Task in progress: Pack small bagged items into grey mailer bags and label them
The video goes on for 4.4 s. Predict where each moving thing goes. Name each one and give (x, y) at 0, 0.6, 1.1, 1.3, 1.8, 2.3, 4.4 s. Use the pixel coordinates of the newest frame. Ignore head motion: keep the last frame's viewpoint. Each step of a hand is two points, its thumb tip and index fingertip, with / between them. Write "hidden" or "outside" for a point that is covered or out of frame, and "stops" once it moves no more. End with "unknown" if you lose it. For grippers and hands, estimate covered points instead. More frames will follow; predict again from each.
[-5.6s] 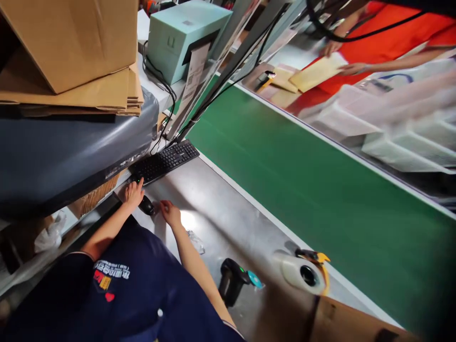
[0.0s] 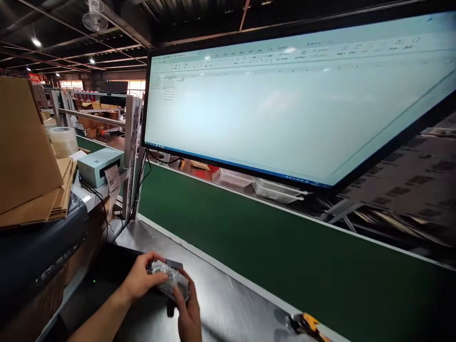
small silver bagged item with barcode: (168, 279) (167, 273) (168, 273) (164, 270) (155, 254) (157, 255) (159, 262)
left hand: (167, 277)/(162, 264) (160, 275)/(157, 247) (160, 268)/(156, 245) (158, 268)/(153, 244) (149, 253)/(142, 236) (151, 255)/(146, 238) (151, 265)/(147, 245)
right hand: (178, 286)/(178, 271) (179, 280)/(181, 260) (193, 282)/(180, 268) (186, 296)/(184, 292) (164, 285)/(166, 278) unknown

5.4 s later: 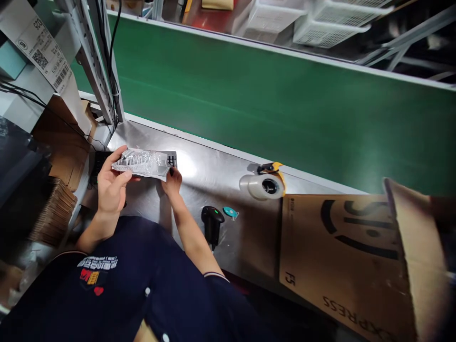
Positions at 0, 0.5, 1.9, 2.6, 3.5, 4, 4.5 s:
right hand: (162, 175)/(164, 169) (170, 170)/(174, 166) (169, 171)/(170, 166) (168, 172)/(170, 165) (165, 179)/(170, 172) (167, 176)/(171, 169) unknown

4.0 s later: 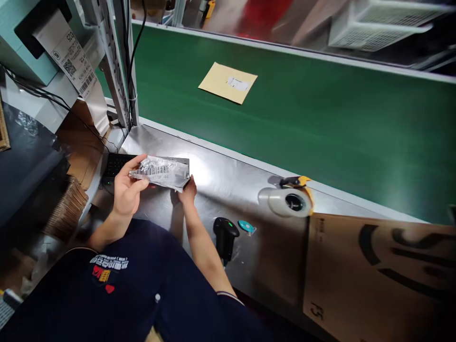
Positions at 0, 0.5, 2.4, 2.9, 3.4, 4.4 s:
small silver bagged item with barcode: (160, 172) (154, 170) (107, 210) (178, 221) (180, 223) hidden
left hand: (150, 178)/(144, 156) (151, 179)/(142, 156) (100, 216)/(97, 201) (149, 219)/(151, 202) outside outside

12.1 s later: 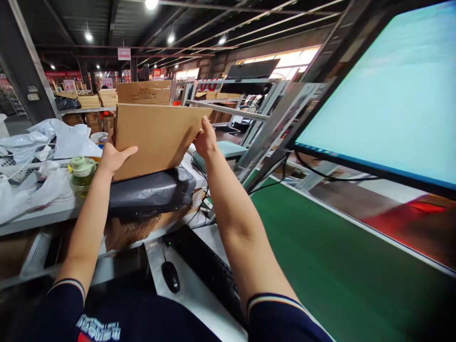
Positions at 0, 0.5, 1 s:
stack of flattened cardboard boxes: (157, 140) (181, 165) (225, 331)
left hand: (137, 147)/(119, 128) (142, 140)/(148, 147) (187, 288)/(183, 277)

